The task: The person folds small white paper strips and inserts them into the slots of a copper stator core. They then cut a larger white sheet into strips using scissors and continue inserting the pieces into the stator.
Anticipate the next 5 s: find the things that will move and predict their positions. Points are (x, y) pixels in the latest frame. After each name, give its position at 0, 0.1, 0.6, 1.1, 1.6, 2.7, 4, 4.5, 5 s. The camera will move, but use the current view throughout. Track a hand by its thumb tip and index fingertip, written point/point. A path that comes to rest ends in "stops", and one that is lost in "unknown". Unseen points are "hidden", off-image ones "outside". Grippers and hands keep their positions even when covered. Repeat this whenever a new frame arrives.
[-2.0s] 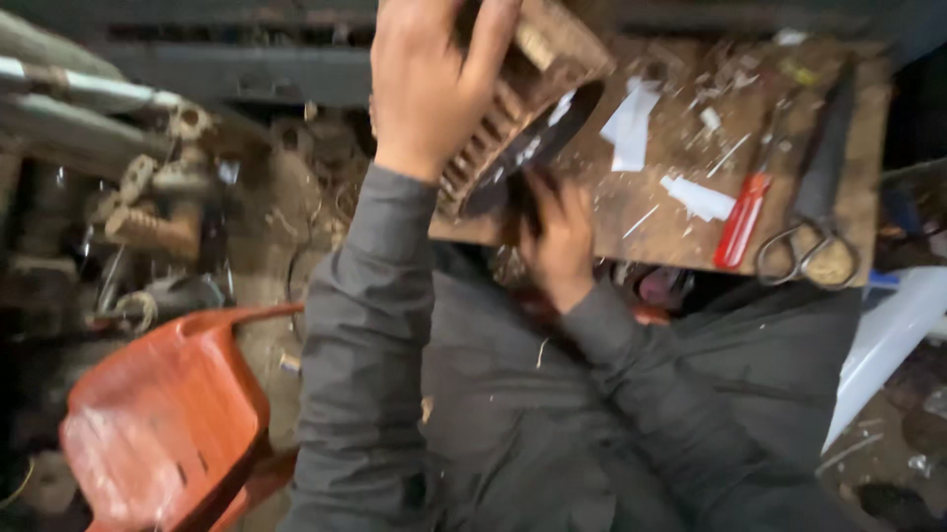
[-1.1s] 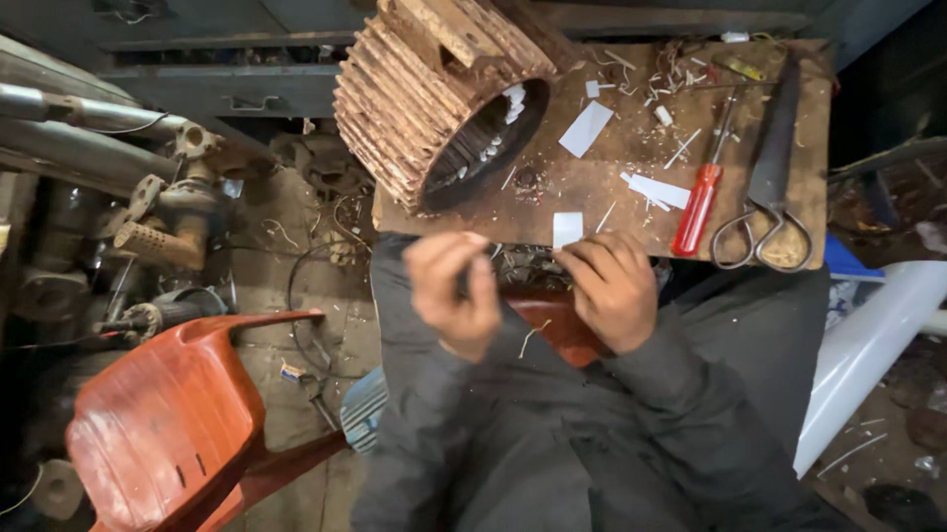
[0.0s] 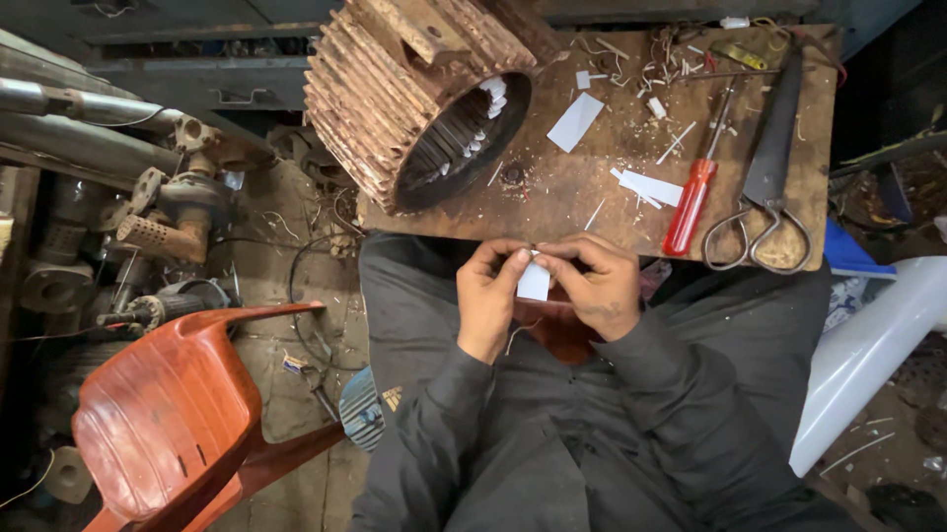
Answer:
small white paper strip: (534, 279) (539, 275) (548, 275) (545, 286) (573, 250) (524, 281) (539, 286) (553, 295) (564, 268)
left hand: (524, 254)/(526, 248) (529, 256)/(529, 243) (538, 260)/(538, 261) (544, 265)/(539, 235) (563, 264)/(558, 256) (508, 253)/(510, 251) (533, 267)/(531, 256) (547, 279)/(547, 284) (557, 269)/(553, 246)
right hand: (546, 258)/(547, 248) (551, 254)/(553, 244) (555, 259)/(559, 251) (565, 271)/(563, 266) (571, 255)/(579, 222) (542, 296)/(534, 284) (550, 268)/(556, 257) (566, 302)/(571, 293) (580, 258)/(579, 252)

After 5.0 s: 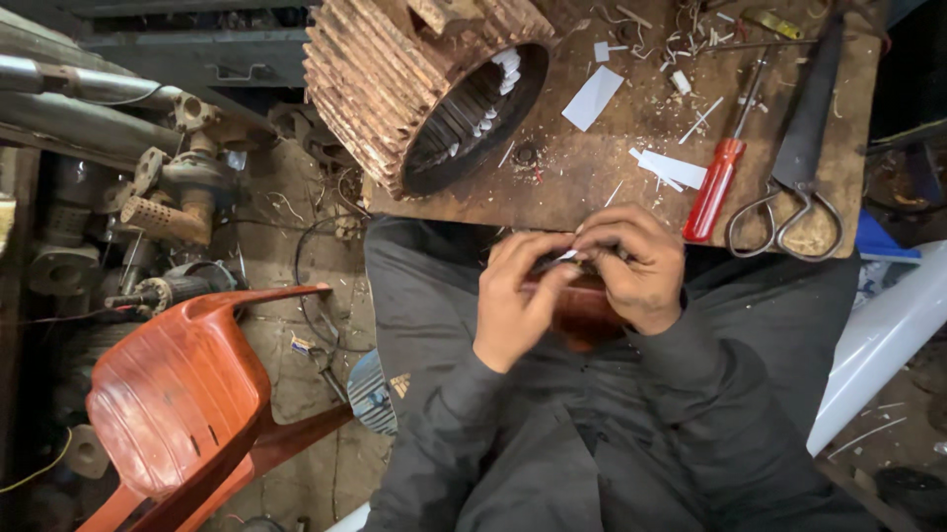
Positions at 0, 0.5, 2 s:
left hand: (560, 257)/(555, 233) (572, 261)/(567, 256) (556, 270)/(548, 266)
right hand: (583, 245)/(583, 239) (575, 255)/(572, 241) (560, 262)/(570, 265)

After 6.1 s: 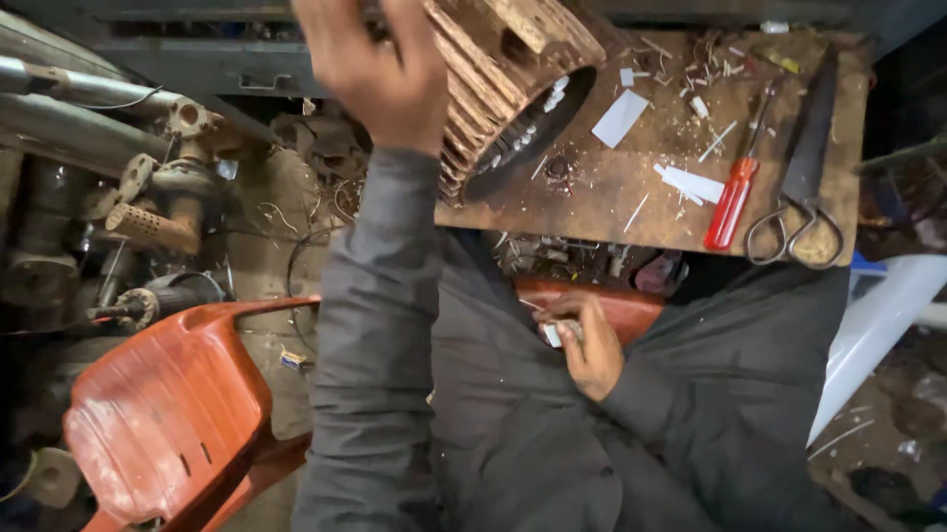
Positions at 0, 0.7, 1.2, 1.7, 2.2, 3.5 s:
small white paper strip: (556, 334) (580, 246) (550, 243) (562, 202) (517, 152) hidden
left hand: outside (552, 241)/(543, 232) (531, 232)/(527, 224) (507, 185)/(506, 173) outside outside
right hand: (564, 325)/(557, 307) (581, 238)/(601, 192) (544, 254)/(552, 213) (567, 225)/(569, 187) (524, 167)/(522, 156) (510, 163)/(522, 156)

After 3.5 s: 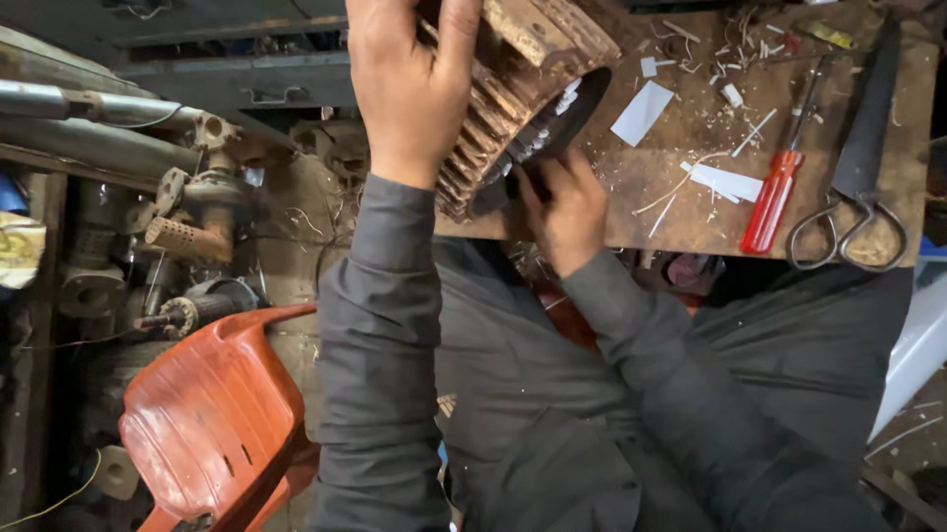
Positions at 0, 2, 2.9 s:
ribbed copper-colored stator core: (511, 92) (477, 136) (509, 98)
small white paper strip: (642, 112) (642, 112) (649, 134)
left hand: outside (387, 45)/(370, 65) outside
right hand: (523, 172)/(536, 165) (736, 524)/(690, 471) (599, 228)/(625, 169)

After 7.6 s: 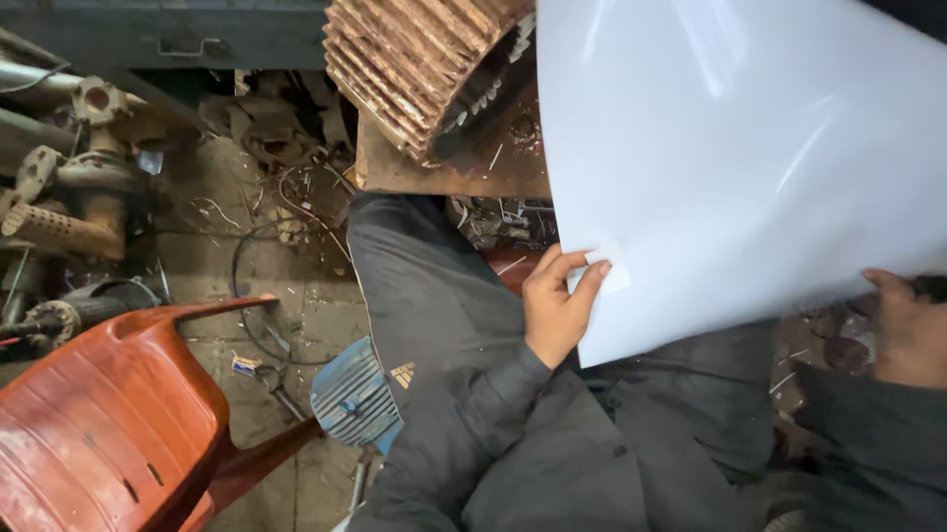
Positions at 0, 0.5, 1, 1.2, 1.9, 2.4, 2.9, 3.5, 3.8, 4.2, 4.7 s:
small white paper strip: (604, 270) (737, 237) (735, 187) (709, 184) (707, 199) (660, 296) (659, 290) (639, 267) (643, 259) (655, 269) (649, 261)
large white sheet: (732, 170) (766, 172) (796, 172) (766, 154) (775, 160) (741, 187) (778, 202) (779, 188) (771, 202) (783, 205) (786, 206)
large metal scissors: hidden hidden hidden hidden (671, 378) (630, 349) stops
left hand: (605, 268)/(600, 255) (725, 231)/(721, 211) (727, 183)/(716, 165) (706, 180)/(694, 161) (698, 188)/(682, 175) (660, 302)/(647, 236) (658, 292)/(616, 212) (633, 271)/(630, 239) (631, 262)/(630, 246) (626, 275)/(637, 253) (628, 267)/(633, 257)

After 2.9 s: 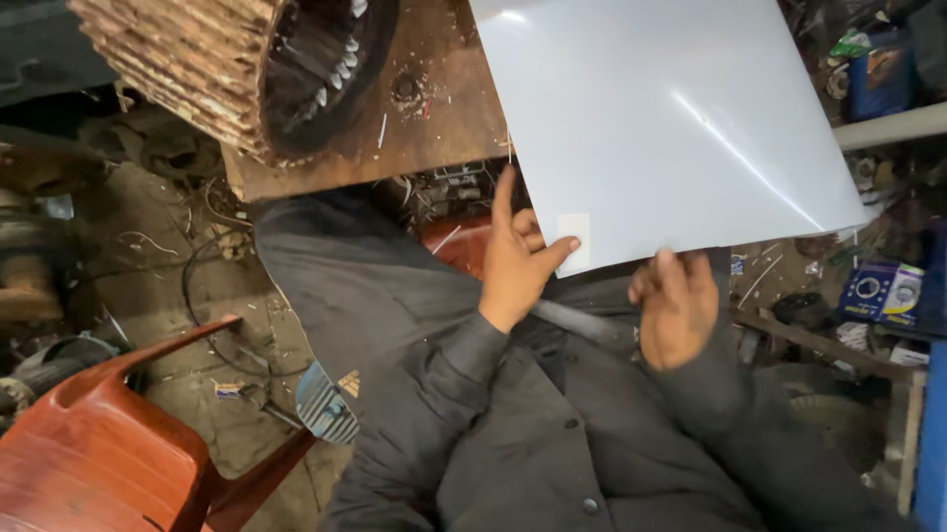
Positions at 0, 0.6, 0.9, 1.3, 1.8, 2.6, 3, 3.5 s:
small white paper strip: (574, 241) (549, 222) (551, 212) (562, 221) (556, 214) (559, 209) (559, 209) (567, 210)
left hand: (572, 243)/(513, 170) (547, 226)/(539, 194) (542, 218)/(540, 201) (534, 235)/(543, 208) (538, 225)/(543, 213) (538, 218)/(541, 208) stops
right hand: (667, 259)/(664, 246) (548, 270)/(558, 229) (567, 253)/(561, 218) (571, 253)/(573, 225) (572, 254)/(566, 213) (569, 257)/(562, 219) (566, 258)/(561, 222) (652, 373)/(647, 328)

